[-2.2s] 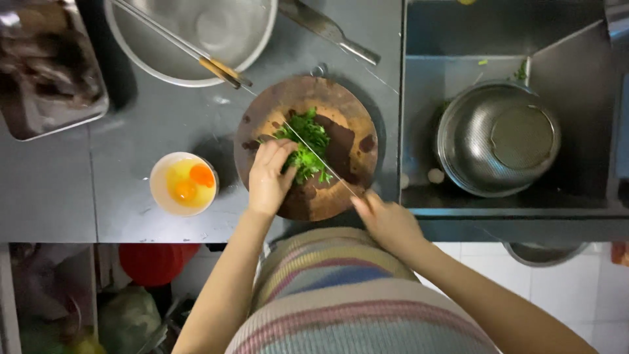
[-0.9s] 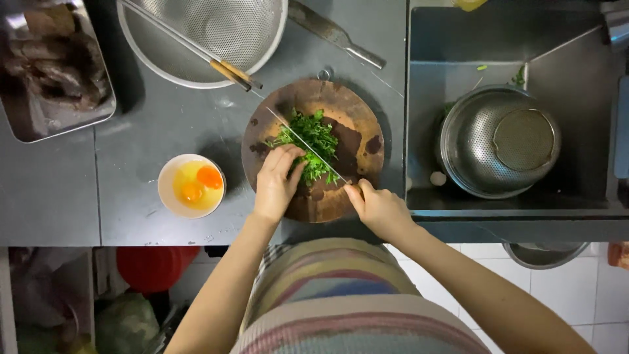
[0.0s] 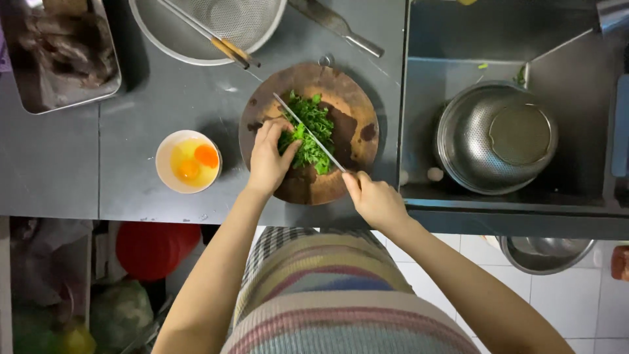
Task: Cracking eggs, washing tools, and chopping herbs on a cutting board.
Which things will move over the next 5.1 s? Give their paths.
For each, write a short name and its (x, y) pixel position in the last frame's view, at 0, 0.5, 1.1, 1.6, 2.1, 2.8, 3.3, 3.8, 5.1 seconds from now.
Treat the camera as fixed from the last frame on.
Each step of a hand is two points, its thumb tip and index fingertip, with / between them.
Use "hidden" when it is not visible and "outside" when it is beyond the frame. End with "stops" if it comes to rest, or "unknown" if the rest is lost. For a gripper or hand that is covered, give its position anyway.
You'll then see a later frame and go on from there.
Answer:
kitchen knife with wooden handle: (328, 155) (332, 149) (343, 181) (315, 159) (325, 153) (328, 171) (317, 151) (331, 140) (346, 170)
pile of green herbs: (309, 133) (295, 126) (301, 130) (306, 138) (306, 130) (306, 130) (295, 118) (303, 121) (311, 118)
left hand: (298, 144)/(289, 130) (302, 160)/(300, 145) (292, 159)/(291, 147) (294, 163)/(294, 153) (293, 160)/(292, 148) (288, 158)/(290, 152) (292, 156)/(286, 140) (282, 135)/(275, 119) (305, 159)/(303, 141)
right hand: (349, 181)/(362, 188) (355, 175)/(359, 189) (369, 211)/(388, 211) (338, 183)/(349, 187) (346, 176)/(356, 184) (348, 194)/(368, 195) (338, 175)/(351, 175) (354, 161)/(364, 180) (371, 196)/(389, 202)

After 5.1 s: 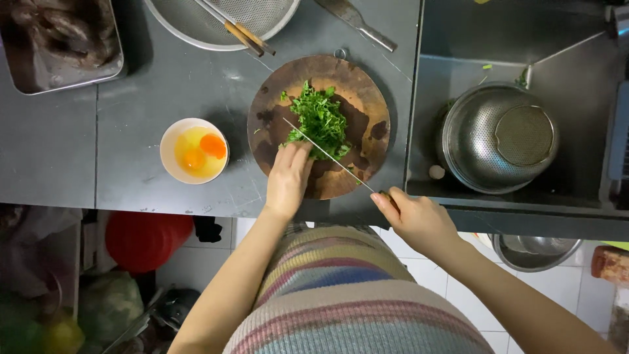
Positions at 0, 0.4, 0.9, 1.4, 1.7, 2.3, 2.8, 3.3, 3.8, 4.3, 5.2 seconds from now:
kitchen knife with wooden handle: (351, 174) (354, 179) (328, 157) (329, 147) (334, 147) (329, 165) (327, 152) (325, 169) (322, 148) (365, 115) (360, 130)
pile of green herbs: (318, 121) (324, 124) (326, 120) (325, 119) (321, 120) (322, 115) (316, 114) (316, 114) (316, 114) (313, 118) (332, 108)
left hand: (310, 161)/(309, 143) (310, 165)/(312, 156) (309, 163)/(311, 154) (314, 166)/(314, 149) (309, 160)/(306, 148) (302, 162)/(303, 155) (292, 159)/(291, 152) (290, 157)/(288, 153) (285, 155)/(283, 149) (291, 155)/(279, 127) (324, 133)/(311, 87)
right hand: (376, 201)/(393, 208) (378, 206)/(397, 210) (352, 182)/(368, 182) (349, 169)/(364, 176) (360, 170)/(370, 181) (349, 188)/(368, 185) (350, 168)/(360, 184) (344, 187)/(360, 181) (350, 166)/(360, 185) (383, 141)/(391, 163) (378, 161)/(385, 169)

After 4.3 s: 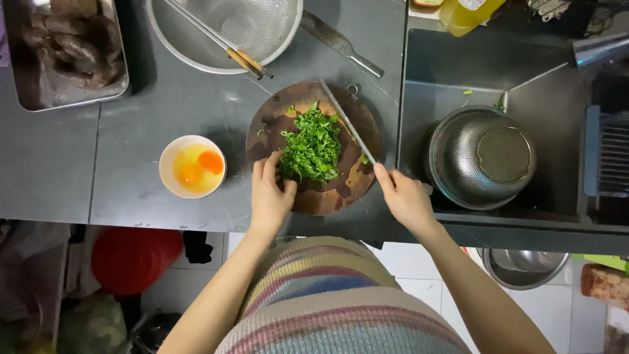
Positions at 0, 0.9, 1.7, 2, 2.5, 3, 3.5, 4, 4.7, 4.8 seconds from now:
kitchen knife with wooden handle: (362, 145) (356, 158) (291, 145) (291, 139) (294, 141) (277, 157) (273, 160) (315, 185) (284, 176) (287, 175)
pile of green herbs: (313, 146) (330, 137) (244, 144) (236, 146) (222, 158) (204, 158) stops
left hand: (290, 179)/(280, 152) (322, 160)/(312, 118) (245, 165)/(230, 127) (236, 159)/(238, 125) (230, 145)/(227, 135) (233, 172)/(222, 146) (234, 176)/(270, 150) (220, 166)/(230, 126) (255, 188)/(281, 150) (238, 186)/(264, 146)
right hand: (378, 169)/(386, 190) (373, 188)/(380, 195) (314, 169)/(334, 177) (317, 167)/(336, 179) (321, 170)/(335, 179) (300, 174)/(308, 200) (299, 165)/(301, 203) (347, 194)/(349, 231) (318, 203)/(328, 180) (323, 206)/(332, 180)

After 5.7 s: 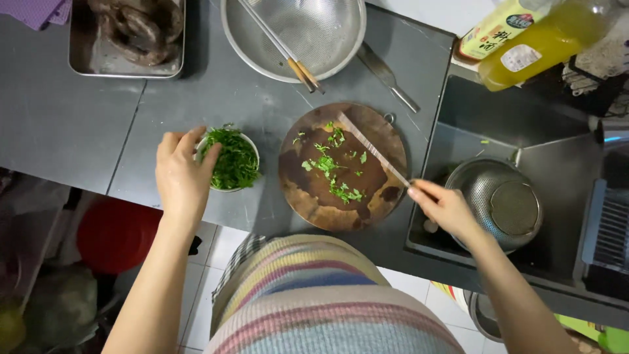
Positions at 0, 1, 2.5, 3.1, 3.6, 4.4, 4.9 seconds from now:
kitchen knife with wooden handle: (390, 167) (386, 177) (294, 178) (306, 200) (344, 189) (345, 187) (344, 192)
pile of green herbs: (231, 159) (231, 159) (231, 159) (213, 166) (160, 198) stops
left hand: (216, 148)/(204, 131) (271, 146)/(273, 143) (246, 167)/(236, 143) (241, 158)/(239, 152) (230, 140)/(225, 135) (226, 134)/(224, 131) (278, 187)/(277, 175)
right hand: (415, 196)/(414, 186) (409, 202)/(393, 213) (317, 193)/(309, 218) (335, 214)/(328, 237) (373, 211)/(355, 232) (372, 211)/(353, 229) (367, 217)/(352, 232)

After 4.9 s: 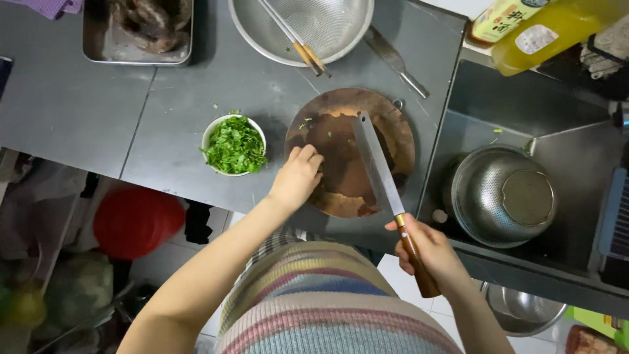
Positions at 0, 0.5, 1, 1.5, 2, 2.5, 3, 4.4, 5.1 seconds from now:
kitchen knife with wooden handle: (387, 189) (373, 194) (337, 179) (326, 142) (343, 146) (401, 167) (396, 137) stops
left hand: (320, 176)/(321, 163) (297, 129)/(302, 124) (263, 147)/(262, 138) (203, 160)/(200, 156) (155, 182)/(144, 177) (237, 139)/(232, 133) (267, 142)/(267, 131) (265, 175)/(262, 172) (285, 149)/(279, 134)
right hand: (408, 217)/(389, 230) (391, 224)/(375, 235) (361, 214)/(368, 199) (360, 173)/(367, 154) (374, 170)/(374, 161) (443, 206)/(441, 198) (343, 181)/(348, 167) (332, 169)/(333, 163) (389, 180)/(390, 173)

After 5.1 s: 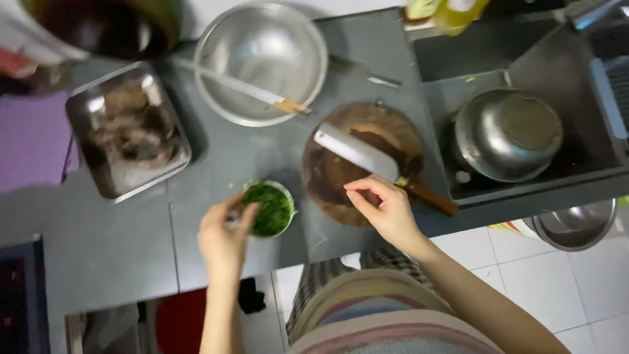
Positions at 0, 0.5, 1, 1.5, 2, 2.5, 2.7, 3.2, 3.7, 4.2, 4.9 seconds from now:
kitchen knife with wooden handle: (380, 165) (380, 165) (380, 165) (380, 165) (380, 165) (380, 165) (380, 165) (380, 165) (380, 165) (380, 165) (525, 85)
chrome faucet handle: hidden (587, 22) outside outside outside stops
left hand: (252, 208)/(242, 198) (334, 154)/(338, 156) (430, 83)/(434, 85) (421, 90)/(431, 90) (406, 105)/(414, 112) (430, 113)/(428, 116) (420, 125)/(420, 127) (410, 118)/(411, 123) (417, 108)/(418, 115) (429, 141)/(424, 136) (405, 161)/(400, 154)
right hand: (352, 195)/(350, 189) (562, 101)/(563, 92) outside outside (609, 29)/outside (501, 78)/(497, 73) (448, 84)/(438, 86) (428, 98)/(427, 95) (468, 93)/(456, 86) (457, 153)/(447, 143) (512, 160)/(512, 128)

